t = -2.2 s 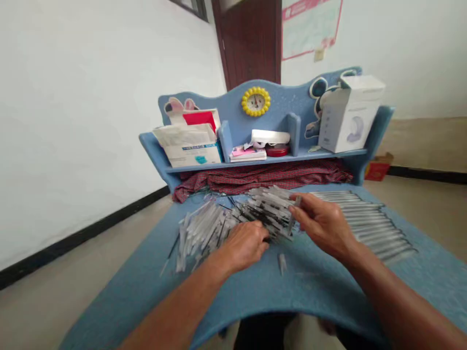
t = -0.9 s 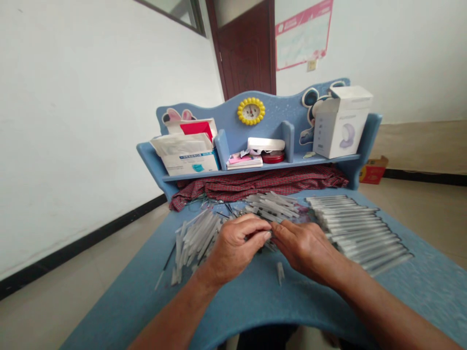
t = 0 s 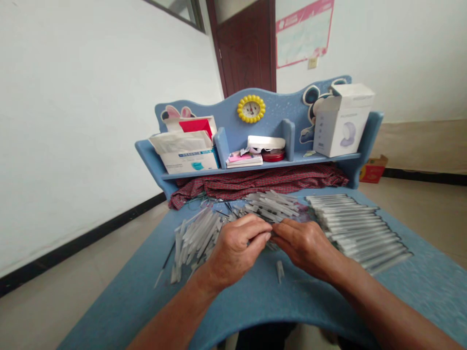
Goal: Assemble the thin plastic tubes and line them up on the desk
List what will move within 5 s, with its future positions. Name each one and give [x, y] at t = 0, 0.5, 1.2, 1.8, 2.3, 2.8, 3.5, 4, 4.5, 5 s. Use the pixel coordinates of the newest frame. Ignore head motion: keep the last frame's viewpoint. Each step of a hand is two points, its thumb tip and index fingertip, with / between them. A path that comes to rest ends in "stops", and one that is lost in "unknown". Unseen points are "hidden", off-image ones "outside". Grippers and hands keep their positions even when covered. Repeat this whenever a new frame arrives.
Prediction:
left hand: [269, 234]/[278, 234] [267, 233]/[275, 235] [266, 234]/[271, 232] [264, 235]/[267, 237] [264, 236]/[265, 238] [265, 230]/[263, 235] [265, 236]/[268, 230] [266, 237]/[266, 231] [267, 234]/[264, 234] [266, 232]/[260, 243]

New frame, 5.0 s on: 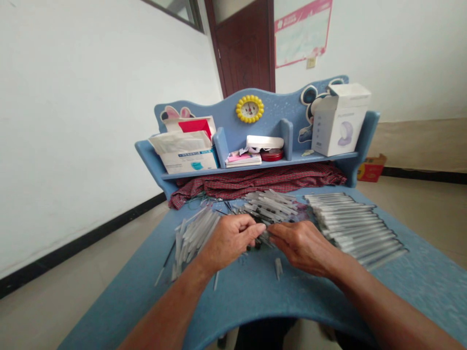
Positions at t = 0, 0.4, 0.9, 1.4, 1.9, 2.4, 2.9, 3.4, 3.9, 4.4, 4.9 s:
translucent pen tube with black end: [266, 233] [265, 234] [265, 234] [265, 235] [265, 235] [265, 234] [265, 234] [279, 224] [287, 221] stops
short clear plastic pen cap: [279, 267] [279, 267] [279, 267] [279, 267] [279, 267] [279, 267] [279, 267] [279, 267] [279, 267] [277, 259] [276, 251]
left hand: [264, 230]/[258, 240] [265, 231]/[259, 242] [264, 231]/[257, 244] [264, 230]/[256, 244] [263, 235]/[260, 242] [262, 239]/[263, 241] [262, 238]/[264, 238] [257, 226]/[254, 238] [280, 259]/[270, 265] [274, 273]/[275, 281] [264, 262]/[270, 262]
right hand: [274, 238]/[275, 242] [274, 239]/[275, 243] [274, 239]/[274, 243] [273, 240]/[274, 244] [272, 241]/[274, 245] [273, 240]/[275, 244] [273, 239]/[275, 244] [277, 229]/[277, 233] [283, 215]/[284, 224] [282, 215]/[285, 223] [283, 212]/[287, 221]

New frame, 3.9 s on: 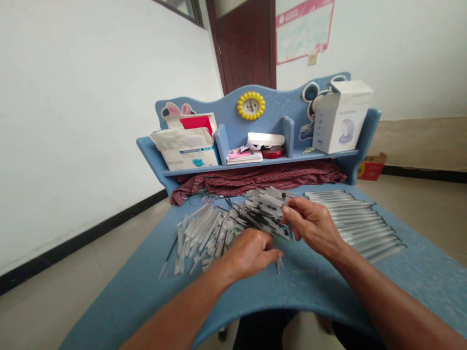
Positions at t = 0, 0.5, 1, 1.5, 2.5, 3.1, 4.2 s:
translucent pen tube with black end: [287, 216] [287, 216] [287, 215] [288, 215] [280, 226] [277, 230] [283, 220]
short clear plastic pen cap: [279, 264] [277, 255] [276, 247] [275, 239] [277, 247] [276, 251] [276, 241]
left hand: [280, 254]/[270, 259] [274, 266]/[275, 275] [265, 256]/[270, 256] [272, 249]/[272, 243] [275, 258]/[283, 253] [272, 258]/[280, 258] [277, 255]/[272, 256]
right hand: [284, 210]/[285, 219] [283, 210]/[286, 218] [284, 207]/[287, 216] [289, 203]/[289, 208] [276, 227]/[280, 229] [275, 232]/[278, 237] [279, 212]/[284, 216]

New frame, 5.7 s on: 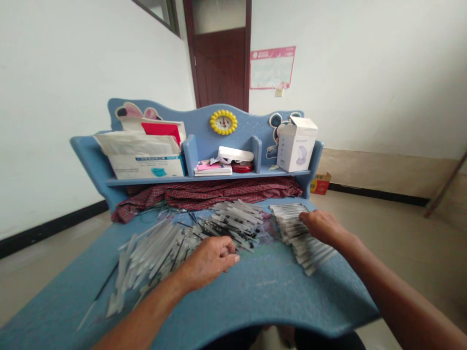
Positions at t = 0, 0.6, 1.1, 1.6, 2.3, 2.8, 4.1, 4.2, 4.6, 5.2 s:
left hand: [239, 258]/[234, 261] [224, 244]/[221, 249] [207, 244]/[206, 250] [204, 251]/[204, 255] [209, 255]/[206, 259] [212, 256]/[207, 261] [240, 255]/[244, 255] [243, 254]/[245, 256] [237, 240]/[241, 240] [241, 244]/[248, 238]
right hand: [307, 221]/[305, 223] [306, 225]/[303, 226] [271, 243]/[271, 244] [251, 252]/[254, 252] [255, 246]/[258, 250] [253, 250]/[255, 251] [254, 257]/[255, 259] [253, 256]/[255, 259] [246, 236]/[248, 247] [245, 244]/[241, 248]

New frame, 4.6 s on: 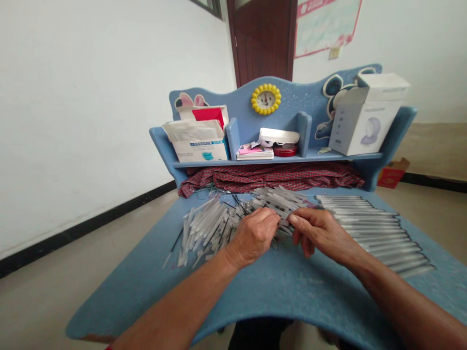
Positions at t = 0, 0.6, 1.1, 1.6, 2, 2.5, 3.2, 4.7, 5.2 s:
translucent plastic pen tube: [285, 225] [288, 232] hidden hidden hidden [299, 230] [297, 225] [278, 224] [277, 225]
left hand: [278, 224]/[282, 225] [284, 230]/[291, 225] [260, 201]/[262, 201] [254, 198]/[256, 197] [259, 201]/[260, 200] [270, 225]/[269, 219] [253, 241]/[253, 245] [270, 222]/[276, 221] [268, 222]/[269, 222]
right hand: [288, 222]/[290, 233] [287, 230]/[282, 233] [293, 226]/[292, 231] [293, 228]/[291, 232] [292, 231]/[288, 232] [293, 226]/[293, 231] [295, 225]/[296, 229] [291, 233]/[292, 238] [291, 234]/[291, 240]

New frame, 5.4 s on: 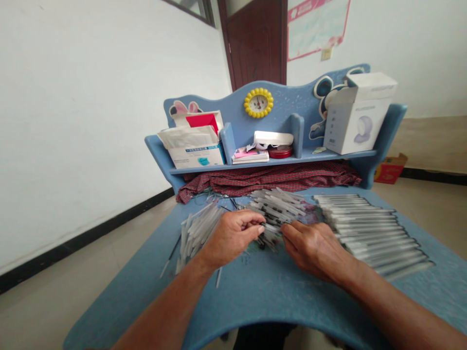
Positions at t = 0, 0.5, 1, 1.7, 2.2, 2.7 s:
left hand: [262, 229]/[267, 225] [265, 227]/[264, 231] [264, 226]/[262, 232] [265, 226]/[262, 234] [265, 229]/[265, 227] [265, 227]/[263, 234]

